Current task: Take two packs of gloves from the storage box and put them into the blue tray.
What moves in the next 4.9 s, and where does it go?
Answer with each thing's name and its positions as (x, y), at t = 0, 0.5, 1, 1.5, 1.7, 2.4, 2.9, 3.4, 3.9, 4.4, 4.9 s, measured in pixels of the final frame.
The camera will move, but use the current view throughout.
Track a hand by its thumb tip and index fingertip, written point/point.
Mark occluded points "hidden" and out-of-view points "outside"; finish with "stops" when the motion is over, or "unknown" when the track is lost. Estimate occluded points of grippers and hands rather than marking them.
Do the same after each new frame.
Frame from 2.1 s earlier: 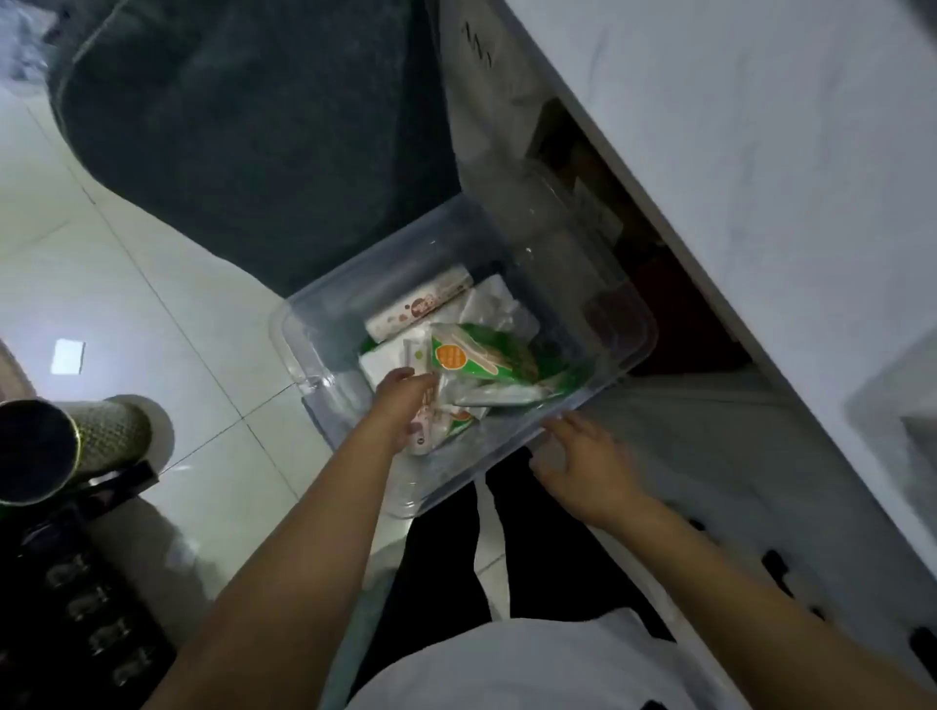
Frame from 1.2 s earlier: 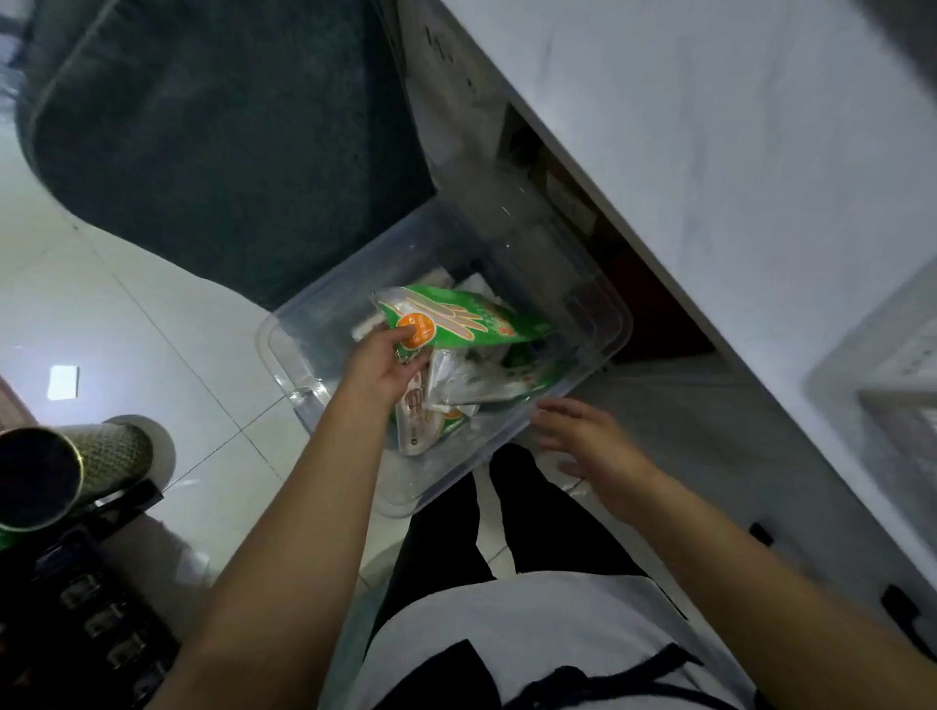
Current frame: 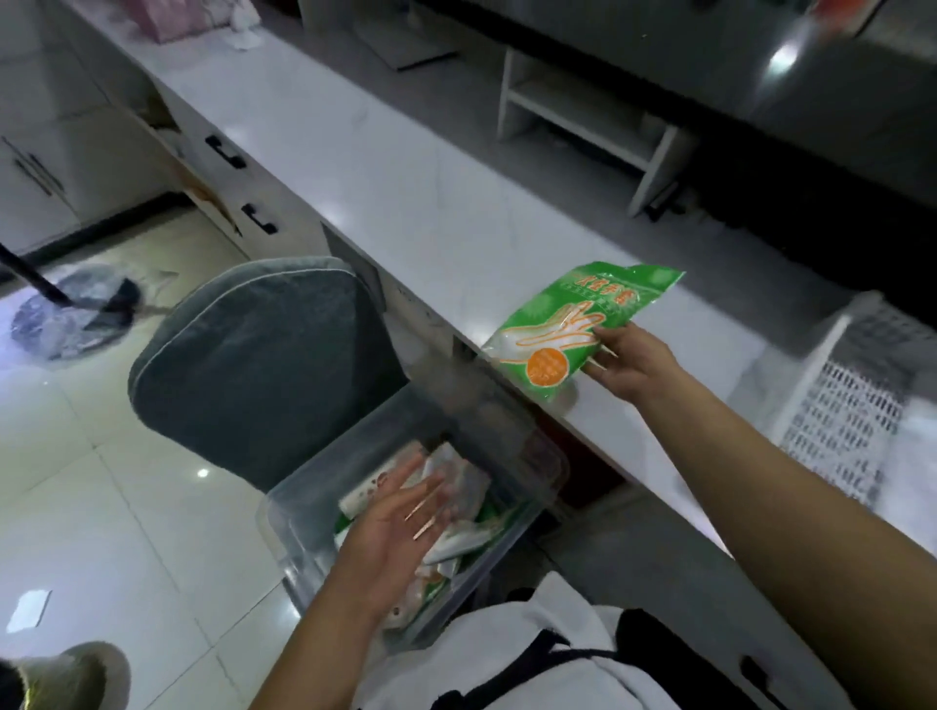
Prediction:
green pack of disposable gloves: (578, 322) (595, 338) (594, 340) (594, 340) (594, 340) (594, 340) (594, 340) (609, 349) (670, 355) hidden hidden
green pack of disposable gloves with price sticker: (466, 539) (466, 539) (466, 539) (473, 513) (441, 496) (514, 462) (755, 416) outside (907, 401) (760, 382) (801, 388)
left hand: (428, 490)/(428, 456) (412, 524)/(411, 506) (442, 568)/(437, 536) (444, 529)/(454, 519) (417, 526)/(422, 509) (459, 490)/(475, 449) (609, 371)/(622, 343) (584, 344)/(576, 329) (647, 358)/(644, 335) (701, 377)/(714, 348) (750, 403)/(747, 351)
right hand: (594, 341)/(594, 323) (539, 419)/(554, 372) (506, 573)/(504, 533) (510, 570)/(510, 535) (499, 562)/(506, 525) (565, 516)/(553, 468) (805, 443)/(799, 396) outside outside (816, 402)/(819, 384) (880, 425)/(890, 387)

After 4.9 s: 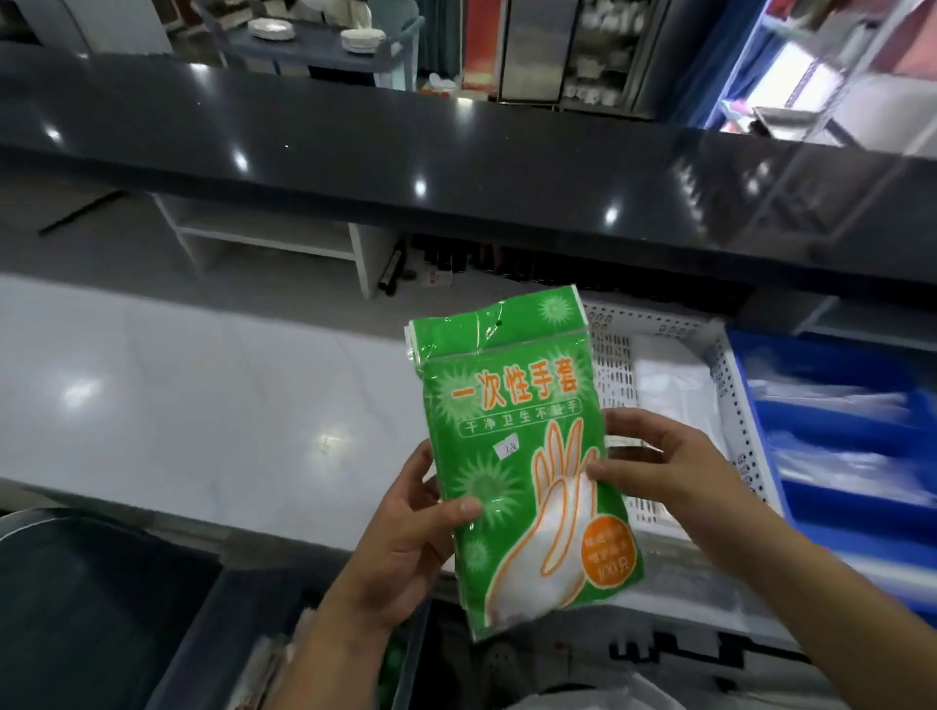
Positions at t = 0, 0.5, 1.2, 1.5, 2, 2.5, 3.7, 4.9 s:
green pack of disposable gloves with price sticker: (524, 458) (658, 517) outside outside outside outside (836, 379) (833, 357)
left hand: (487, 506)/(474, 437) (599, 563)/(598, 489) (935, 479)/(902, 407) outside (840, 395)/(827, 367) (820, 399)/(809, 398) (814, 377)/(810, 355) (838, 391)/(806, 353)
right hand: (588, 468)/(584, 420) (735, 569)/(714, 524) outside outside outside outside (877, 367)/(852, 370) (884, 397)/(881, 368)

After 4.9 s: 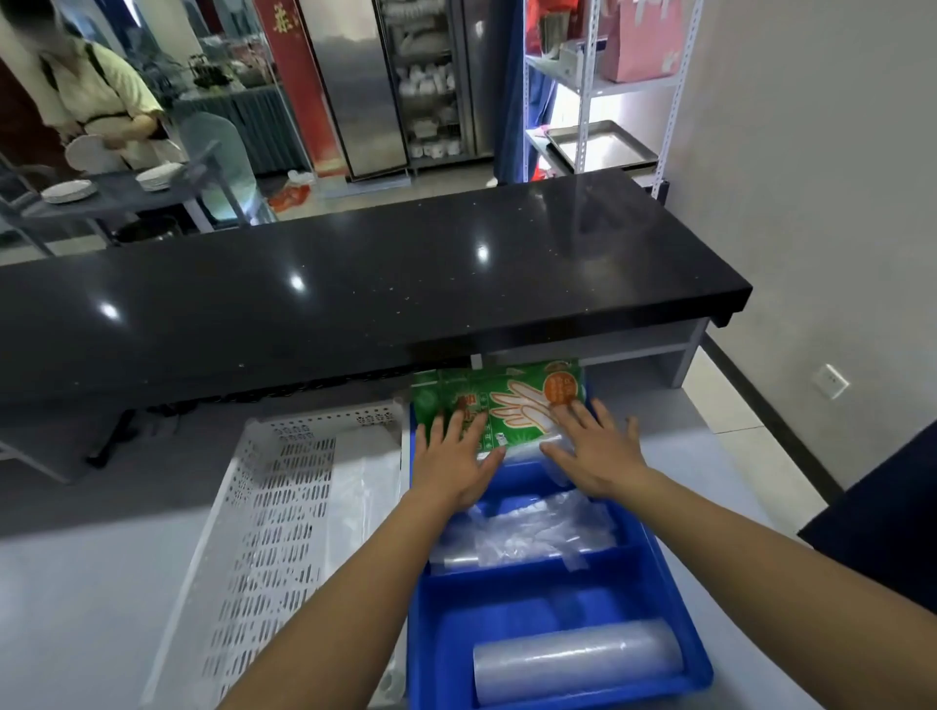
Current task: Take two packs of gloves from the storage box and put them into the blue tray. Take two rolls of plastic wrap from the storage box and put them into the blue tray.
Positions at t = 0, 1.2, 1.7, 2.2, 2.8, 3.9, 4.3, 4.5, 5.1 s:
left hand: (500, 445)/(482, 407) (520, 482)/(485, 469) (500, 493)/(490, 464) (500, 499)/(488, 452) (470, 702)/(413, 610) outside outside outside outside
right hand: (543, 437)/(553, 400) (522, 424)/(529, 448) (531, 498)/(531, 447) (517, 485)/(533, 462) (511, 669)/(507, 582) outside outside outside outside

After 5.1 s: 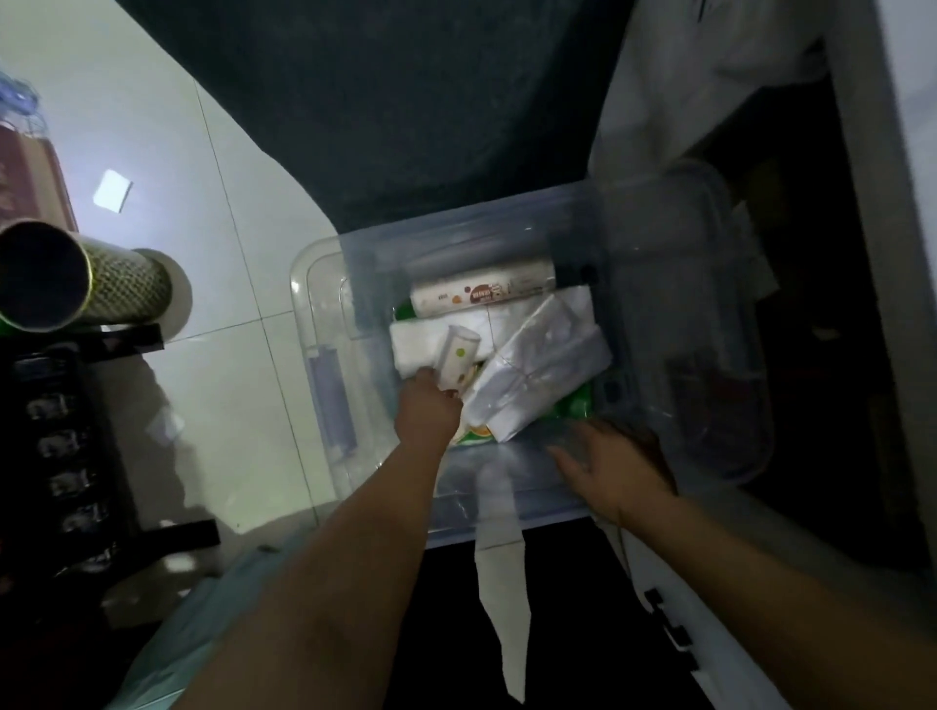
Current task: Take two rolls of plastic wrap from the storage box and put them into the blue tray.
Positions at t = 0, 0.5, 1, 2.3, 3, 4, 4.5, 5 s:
printed roll of plastic wrap: (454, 363) (428, 369) (416, 397) outside hidden hidden outside outside
printed roll of plastic wrap: (483, 288) (483, 288) (480, 299) hidden hidden outside outside outside
left hand: (457, 397)/(438, 380) (454, 394)/(427, 368) (450, 425)/(412, 395) outside unknown
right hand: (554, 446)/(568, 437) (532, 375)/(546, 328) (496, 328)/(475, 296) unknown

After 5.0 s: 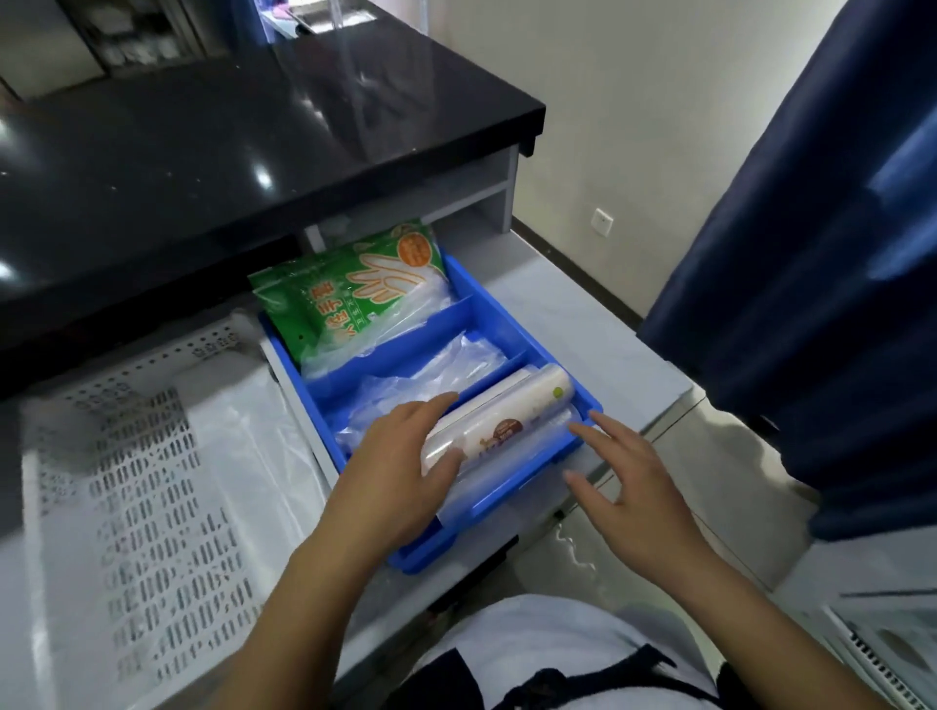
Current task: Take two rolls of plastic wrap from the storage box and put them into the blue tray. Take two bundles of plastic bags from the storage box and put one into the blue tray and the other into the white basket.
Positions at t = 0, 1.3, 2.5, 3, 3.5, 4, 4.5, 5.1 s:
left hand: (463, 447)/(454, 382) outside outside outside outside outside outside outside
right hand: (566, 475)/(566, 422) outside outside outside outside outside outside outside

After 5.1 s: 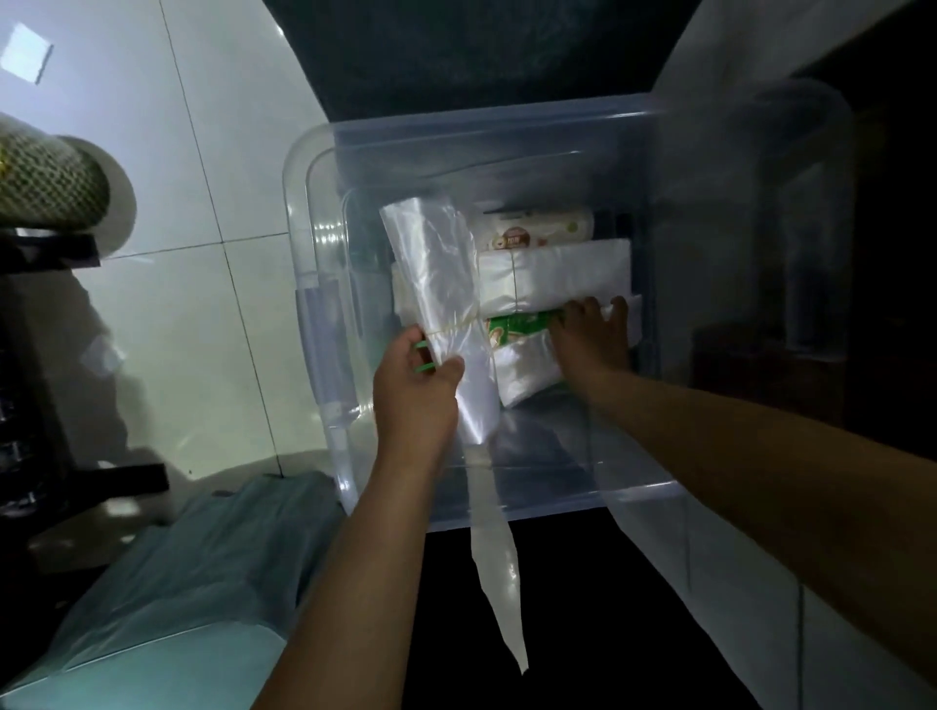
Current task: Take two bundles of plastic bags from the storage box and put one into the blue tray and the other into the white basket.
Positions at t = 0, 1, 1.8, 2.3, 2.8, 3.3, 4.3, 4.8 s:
rubber-banded bundle of white plastic bags: (444, 316) (430, 356) outside outside hidden hidden hidden outside
folded bundle of white plastic bags: (553, 354) (762, 426) hidden hidden hidden hidden hidden hidden
left hand: (457, 359)/(451, 331) (421, 446)/(394, 322) unknown
right hand: (571, 353)/(560, 320) (811, 483)/(830, 471) unknown

